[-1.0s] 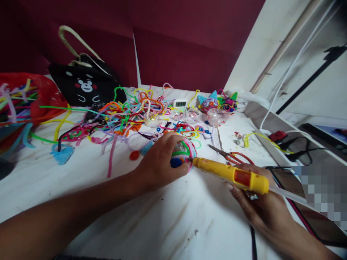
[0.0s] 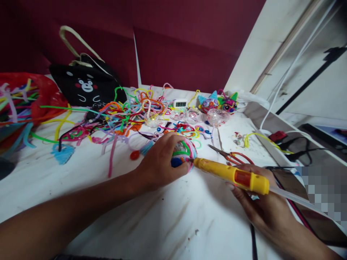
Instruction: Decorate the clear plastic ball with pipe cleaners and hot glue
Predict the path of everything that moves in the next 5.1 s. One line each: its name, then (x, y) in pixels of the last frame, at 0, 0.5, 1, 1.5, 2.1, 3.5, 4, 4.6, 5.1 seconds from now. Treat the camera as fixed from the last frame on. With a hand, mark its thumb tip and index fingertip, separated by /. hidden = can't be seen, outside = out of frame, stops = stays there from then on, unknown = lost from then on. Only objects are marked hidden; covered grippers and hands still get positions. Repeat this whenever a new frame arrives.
yellow hot glue gun: (236, 176) (247, 170) (227, 177) (205, 182) stops
left hand: (186, 162)/(187, 143) (186, 161)/(187, 144) (184, 159)/(185, 143) (184, 159)/(186, 142) (185, 161)/(187, 143) (183, 154)/(187, 145) (181, 146)/(186, 138) (181, 147)/(182, 135) (182, 149)/(182, 137)
right hand: (234, 185)/(231, 174) (235, 184)/(236, 174) (229, 189)/(231, 183) (201, 168)/(198, 165) (187, 159)/(193, 161) (188, 164)/(192, 163) (190, 175)/(190, 154) (190, 169)/(191, 152) (187, 161)/(190, 152)

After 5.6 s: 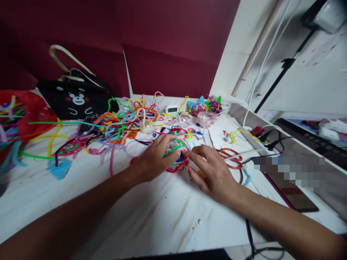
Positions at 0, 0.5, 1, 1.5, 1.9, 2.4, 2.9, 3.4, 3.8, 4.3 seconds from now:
left hand: (179, 151)/(179, 140) (176, 149)/(179, 140) (177, 150)/(179, 140) (178, 152)/(178, 139) (182, 163)/(179, 138) (182, 167)/(178, 133) (173, 143)/(176, 133) (174, 147)/(178, 138) (181, 150)/(178, 137) (178, 151)/(178, 138)
right hand: (189, 168)/(183, 155) (187, 162)/(181, 157) (185, 161)/(180, 156) (194, 166)/(189, 160) (208, 168)/(204, 170) (188, 168)/(189, 146) (192, 166)/(192, 148) (195, 168)/(195, 152) (192, 171)/(198, 145) (192, 167)/(196, 144)

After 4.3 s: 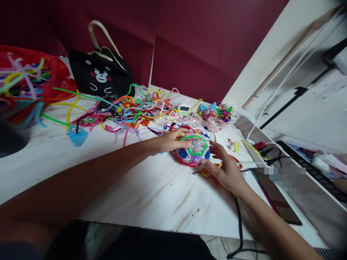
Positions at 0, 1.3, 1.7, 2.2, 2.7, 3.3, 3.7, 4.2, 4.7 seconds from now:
clear plastic ball decorated with pipe cleaners: (192, 148) (189, 143) (201, 117) (217, 100) (210, 106) (197, 136) (191, 149) stops
left hand: (193, 144)/(192, 133) (190, 132)/(185, 128) (195, 101)/(194, 103) (219, 114)/(209, 91) (216, 118)/(199, 96) (196, 135)/(189, 128) (192, 143)/(184, 139) (191, 143)/(183, 136) (178, 127)/(175, 126)
right hand: (202, 160)/(207, 142) (197, 158)/(200, 143) (207, 131)/(213, 116) (221, 117)/(226, 104) (214, 124)/(221, 108) (203, 151)/(207, 132) (202, 162)/(201, 141) (205, 162)/(205, 141) (221, 148)/(217, 152)

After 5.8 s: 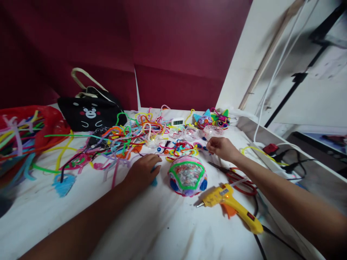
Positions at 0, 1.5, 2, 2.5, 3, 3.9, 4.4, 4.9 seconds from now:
orange pipe cleaner: hidden hidden (155, 108) (179, 114) (185, 133) (217, 163) outside outside
left hand: (160, 164)/(162, 162) (157, 123)/(156, 126) (142, 96)/(146, 101) (157, 106)/(161, 111) (166, 133)/(166, 139) (173, 152)/(170, 151) (211, 235)/(210, 233) (194, 227)/(198, 235)
right hand: (209, 148)/(208, 150) (195, 148)/(195, 150) (202, 148)/(200, 148) (173, 125)/(176, 104) (198, 132)/(200, 139) (258, 188)/(255, 195) (233, 248)/(224, 244) (228, 233)/(227, 242)

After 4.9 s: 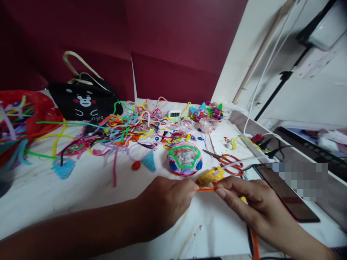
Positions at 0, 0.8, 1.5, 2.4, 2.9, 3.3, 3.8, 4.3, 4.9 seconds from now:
orange pipe cleaner: (252, 233) (240, 222) (230, 198) (231, 201) (231, 202) (200, 162) (201, 161) stops
left hand: (191, 192)/(194, 199) (180, 163)/(178, 172) (177, 164)/(174, 143) (176, 162)/(176, 144) (175, 159)/(176, 144) (174, 158)/(175, 144) unknown
right hand: (219, 195)/(217, 203) (213, 179)/(210, 182) (215, 160)/(216, 161) (218, 158)/(210, 172) (213, 160)/(205, 175) (211, 160)/(201, 174) (213, 157)/(201, 168) (216, 152)/(205, 167) (212, 156)/(207, 170)

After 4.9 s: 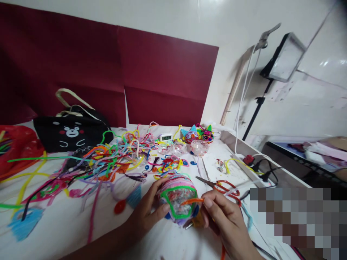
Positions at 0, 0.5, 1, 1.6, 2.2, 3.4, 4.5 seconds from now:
orange pipe cleaner: (194, 201) (214, 232) (213, 218) outside outside outside (184, 238)
left hand: (166, 205)/(167, 180) (165, 205)/(167, 180) (168, 204)/(168, 180) (168, 206)/(168, 179) (171, 208)/(170, 181) (171, 206)/(170, 181) (159, 226)/(172, 219)
right hand: (204, 197)/(201, 213) (202, 199)/(201, 212) (199, 208)/(196, 208) (198, 208)/(195, 208) (196, 211)/(191, 209) (190, 220)/(186, 214) (192, 245)/(184, 236)

